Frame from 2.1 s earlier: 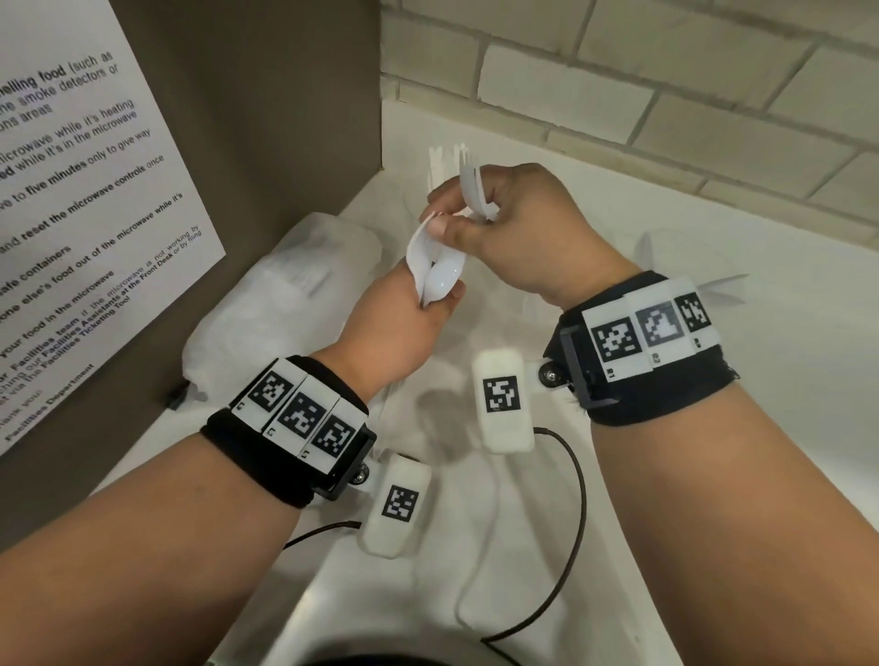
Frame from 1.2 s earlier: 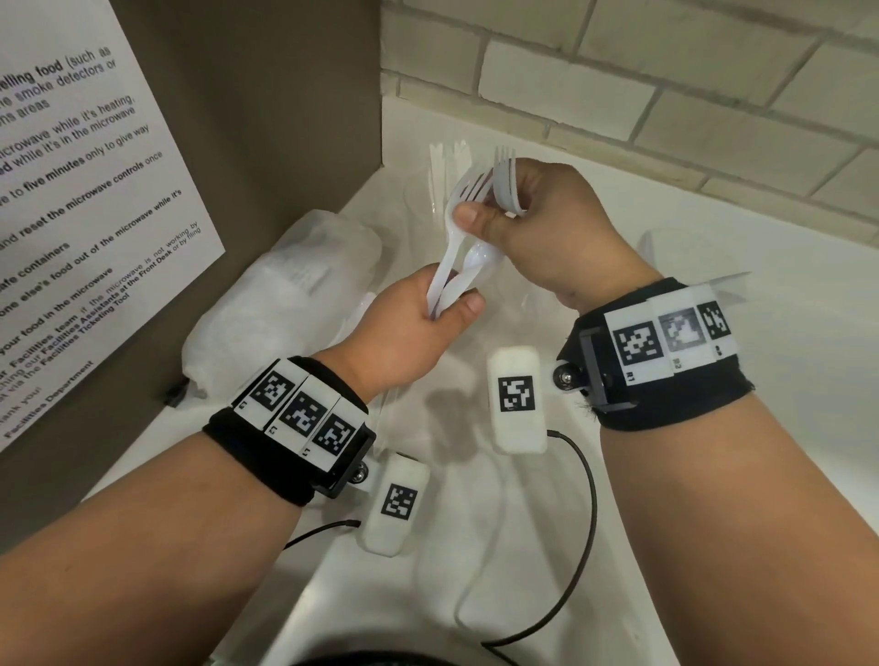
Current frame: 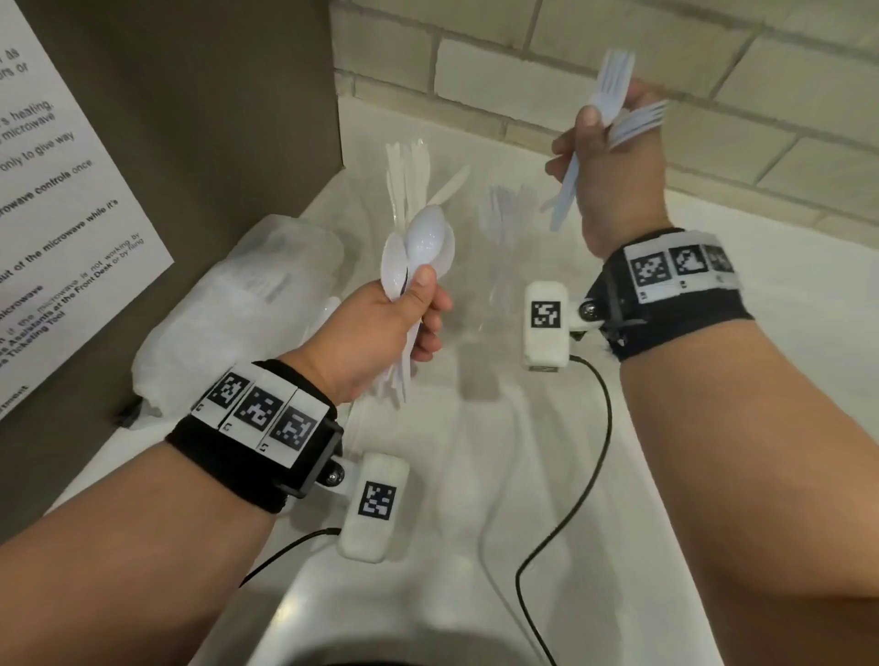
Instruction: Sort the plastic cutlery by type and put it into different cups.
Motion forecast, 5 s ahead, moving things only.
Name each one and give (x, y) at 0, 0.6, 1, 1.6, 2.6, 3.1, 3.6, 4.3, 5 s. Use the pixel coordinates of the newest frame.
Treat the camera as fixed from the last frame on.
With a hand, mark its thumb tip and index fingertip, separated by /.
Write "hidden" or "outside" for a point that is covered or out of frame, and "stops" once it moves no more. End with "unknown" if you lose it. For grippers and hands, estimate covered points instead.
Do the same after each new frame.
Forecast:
bunch of white plastic forks: (602, 124) (499, 237) stops
bunch of white plastic spoons: (413, 279) (419, 289) (427, 301) (427, 313) (706, 168) (655, 213) (609, 253) stops
small bunch of mixed white plastic cutlery: (368, 383) (368, 383) (368, 383) (368, 383) (368, 383) (368, 383) (368, 383) (352, 368) (352, 373)
left hand: (428, 265)/(448, 309) (417, 250)/(476, 286) (439, 261)/(499, 317) (464, 290)/(474, 322) (367, 418)/(319, 328) (394, 412)/(385, 341) (323, 401)/(322, 383) (348, 386)/(364, 369) (344, 371)/(354, 320)
right hand: (591, 117)/(599, 96) (512, 149)/(524, 134) (444, 241)/(424, 229) (439, 234)/(433, 251) (767, 149)/(745, 107) (631, 191)/(633, 153) (385, 349)/(395, 299) (369, 403)/(394, 379) (395, 386)/(404, 364)

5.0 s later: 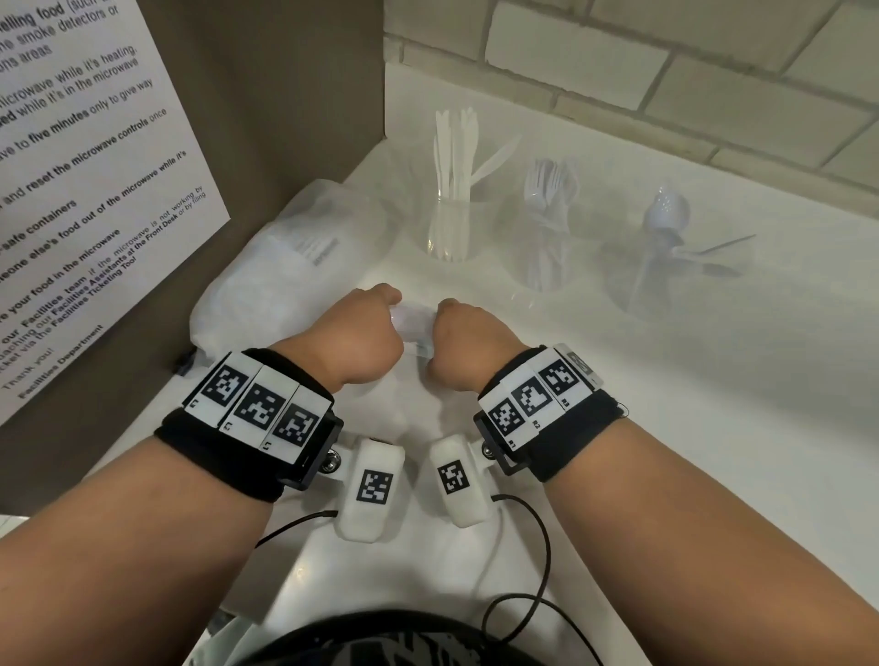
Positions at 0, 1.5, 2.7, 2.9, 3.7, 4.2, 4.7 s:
small bunch of mixed white plastic cutlery: (415, 327) (407, 180) (372, 207) (384, 208) (387, 241) (395, 248) (416, 260)
few white plastic knives: hidden (367, 177) (375, 182) (393, 178) (544, 12) (454, 157) hidden
left hand: (385, 337)/(395, 288) (444, 188)/(412, 124) (415, 209)/(413, 235) (438, 224)/(424, 199) (418, 245)/(422, 256) (428, 248)/(454, 254) (439, 242)/(467, 245)
right hand: (434, 355)/(443, 334) (395, 260)/(399, 240) (417, 182)/(420, 152) (368, 178)/(398, 159) outside/(548, 8) (482, 81)/(493, 94) (429, 214)/(436, 174)

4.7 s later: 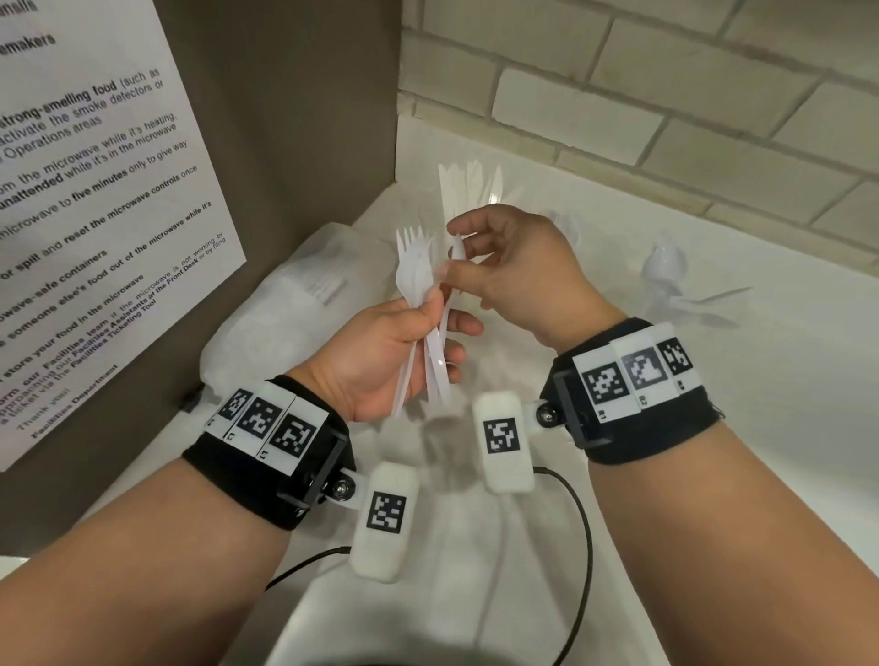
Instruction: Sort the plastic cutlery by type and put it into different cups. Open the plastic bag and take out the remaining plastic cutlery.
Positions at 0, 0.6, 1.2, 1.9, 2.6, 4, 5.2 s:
small bunch of mixed white plastic cutlery: (424, 309) (438, 321) (454, 305) (554, 255) hidden hidden hidden
single white plastic spoon: hidden hidden hidden (439, 291) (536, 316) hidden hidden
translucent plastic bag with black zipper: (291, 305) (291, 305) (291, 305) (291, 305) (291, 305) (347, 385) (425, 371)
left hand: (447, 291)/(473, 294) (458, 322)/(464, 337) (454, 309)/(473, 313) (440, 285)/(462, 311) (521, 320)/(526, 338) (465, 463)/(473, 355) (397, 238)/(397, 223)
right hand: (438, 264)/(446, 226) (444, 278)/(419, 242) (482, 237)/(460, 236) (608, 233)/(576, 203) (578, 267)/(564, 247) (466, 369)/(509, 317) (423, 247)/(424, 234)

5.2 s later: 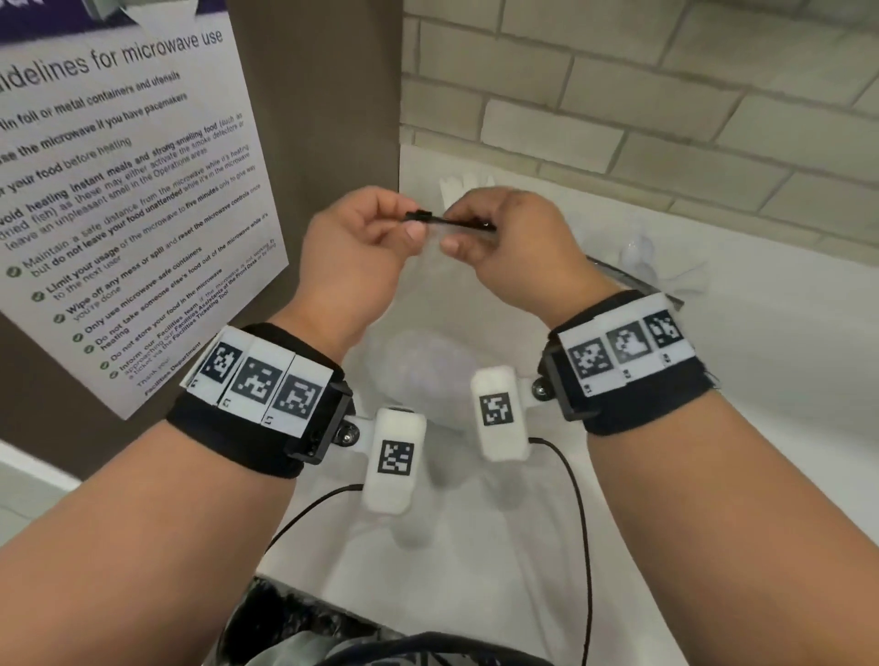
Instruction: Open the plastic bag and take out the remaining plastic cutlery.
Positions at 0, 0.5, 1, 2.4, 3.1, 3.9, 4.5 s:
translucent plastic bag with black zipper: (446, 330) (452, 321) (462, 299) (454, 336) (460, 359) (468, 358) (468, 368)
large bundle of mixed white plastic cutlery: (433, 368) (476, 407) (454, 378) hidden hidden (464, 366) (463, 378)
left hand: (419, 227)/(420, 215) (361, 157)/(365, 150) (389, 146)/(356, 158) (396, 302)/(433, 307) (414, 312)/(428, 296) (427, 404)/(434, 305) (442, 392)/(423, 362)
right hand: (439, 234)/(438, 225) (544, 244)/(548, 253) (506, 253)/(525, 275) (500, 318)/(475, 312) (499, 364)/(471, 315) (481, 401)/(490, 308) (483, 397)/(513, 384)

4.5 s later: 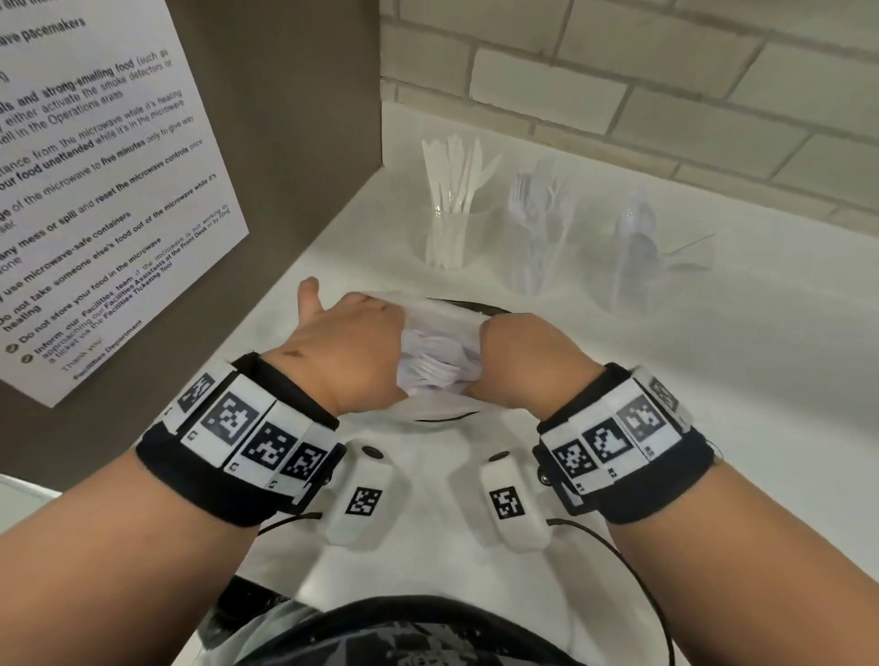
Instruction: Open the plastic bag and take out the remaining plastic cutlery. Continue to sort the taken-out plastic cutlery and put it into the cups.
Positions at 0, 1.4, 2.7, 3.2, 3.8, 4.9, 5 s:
translucent plastic bag with black zipper: (442, 350) (418, 347) (407, 345) (400, 350) (390, 355) (426, 350) (426, 350)
large bundle of mixed white plastic cutlery: (439, 360) (425, 355) (403, 351) (408, 353) (410, 348) (481, 169) (485, 156)
left hand: (416, 374)/(398, 342) (388, 384)/(395, 349) (383, 374)/(392, 368) (368, 368)/(365, 352) (369, 369)/(365, 328) (397, 236)/(448, 273) (396, 238)/(449, 276)
right hand: (461, 380)/(493, 367) (445, 372)/(450, 353) (410, 371)/(425, 349) (422, 369)/(427, 356) (419, 371)/(419, 352) (427, 161)/(436, 135) (426, 150)/(438, 121)

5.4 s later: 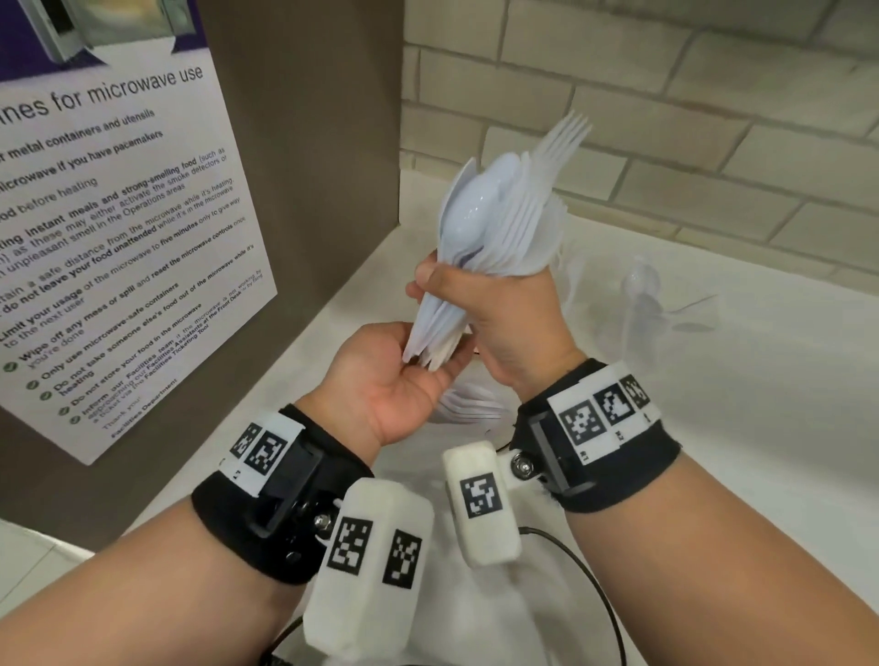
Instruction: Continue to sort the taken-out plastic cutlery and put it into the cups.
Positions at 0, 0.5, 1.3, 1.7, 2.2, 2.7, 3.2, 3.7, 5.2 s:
large bundle of mixed white plastic cutlery: (483, 247) (467, 258) (410, 265) (398, 268) (397, 255) (394, 294) (405, 312) (407, 317) (400, 326)
white plastic knife: hidden hidden hidden hidden hidden (416, 273) (475, 243) (479, 232) (557, 182)
white plastic knife: hidden hidden hidden hidden (401, 248) (400, 300) (418, 320) (422, 327) (504, 178)
left hand: (432, 327)/(464, 313) (427, 312)/(467, 296) (451, 261)/(425, 204) (424, 230)/(398, 176) (457, 274)/(455, 260) (442, 311)/(440, 313) (453, 328)/(455, 341) (459, 326)/(449, 322) (446, 332)/(451, 332)
right hand: (418, 278)/(427, 257) (400, 300)/(416, 273) (412, 328)/(425, 277) (397, 354)/(413, 326) (398, 328)/(421, 296) (445, 229)/(450, 244) (496, 197)/(493, 204) (416, 230)/(431, 220) (543, 132)/(533, 142)

